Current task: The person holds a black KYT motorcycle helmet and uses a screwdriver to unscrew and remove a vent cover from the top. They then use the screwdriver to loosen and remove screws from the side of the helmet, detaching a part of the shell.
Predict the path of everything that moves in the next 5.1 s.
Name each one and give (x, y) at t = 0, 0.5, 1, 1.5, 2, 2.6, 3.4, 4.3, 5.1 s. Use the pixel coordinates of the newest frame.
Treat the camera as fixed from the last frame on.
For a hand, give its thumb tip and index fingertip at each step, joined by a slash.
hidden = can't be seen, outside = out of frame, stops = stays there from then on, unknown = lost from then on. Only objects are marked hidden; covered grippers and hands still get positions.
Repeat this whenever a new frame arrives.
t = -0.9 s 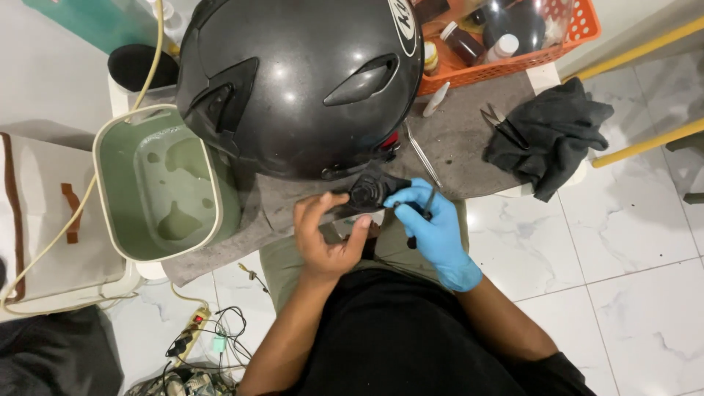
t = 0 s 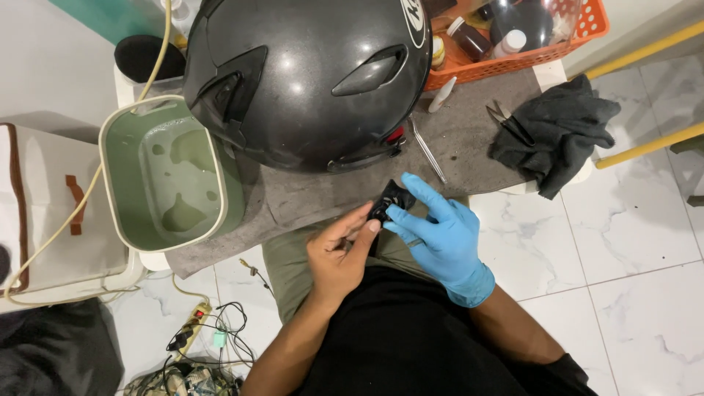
black plastic visor mount plate: (391, 201) (395, 204) (394, 207) (394, 209) (379, 208) (372, 187) (374, 162) (365, 146) (359, 156)
black-handled screwdriver: hidden hidden (418, 233) (411, 250) (418, 281) (401, 230) (387, 215) (373, 201) (373, 202)
left hand: (377, 222)/(369, 202) (383, 221)/(374, 205) (377, 227)/(373, 207) (375, 225)/(370, 202) (357, 222)/(353, 203) (353, 207)/(341, 185) (348, 185)/(357, 177) (340, 165)/(308, 143) (343, 163)/(316, 136)
right hand: (392, 214)/(389, 208) (399, 213)/(382, 209) (388, 224)/(384, 215) (393, 225)/(381, 221) (410, 303)/(396, 278) (410, 241)/(395, 212) (389, 221)/(379, 191) (377, 209)/(370, 180) (374, 213)/(371, 179)

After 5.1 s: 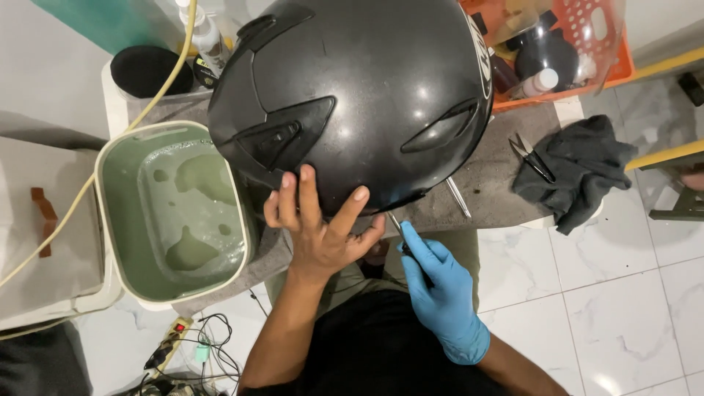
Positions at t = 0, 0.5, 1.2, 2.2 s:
black KYT motorcycle helmet: (350, 101) (352, 100) (352, 100) (375, 112)
black plastic visor mount plate: (400, 205) (401, 206) (403, 205) (425, 199)
black-handled screwdriver: (408, 249) (408, 249) (410, 249) (416, 232)
left hand: (380, 210)/(361, 188) (384, 214)/(365, 213) (384, 212)/(368, 216) (375, 160)/(311, 45)
right hand: (407, 259)/(408, 226) (405, 256)/(408, 227) (410, 261)/(409, 226) (426, 263)/(424, 225)

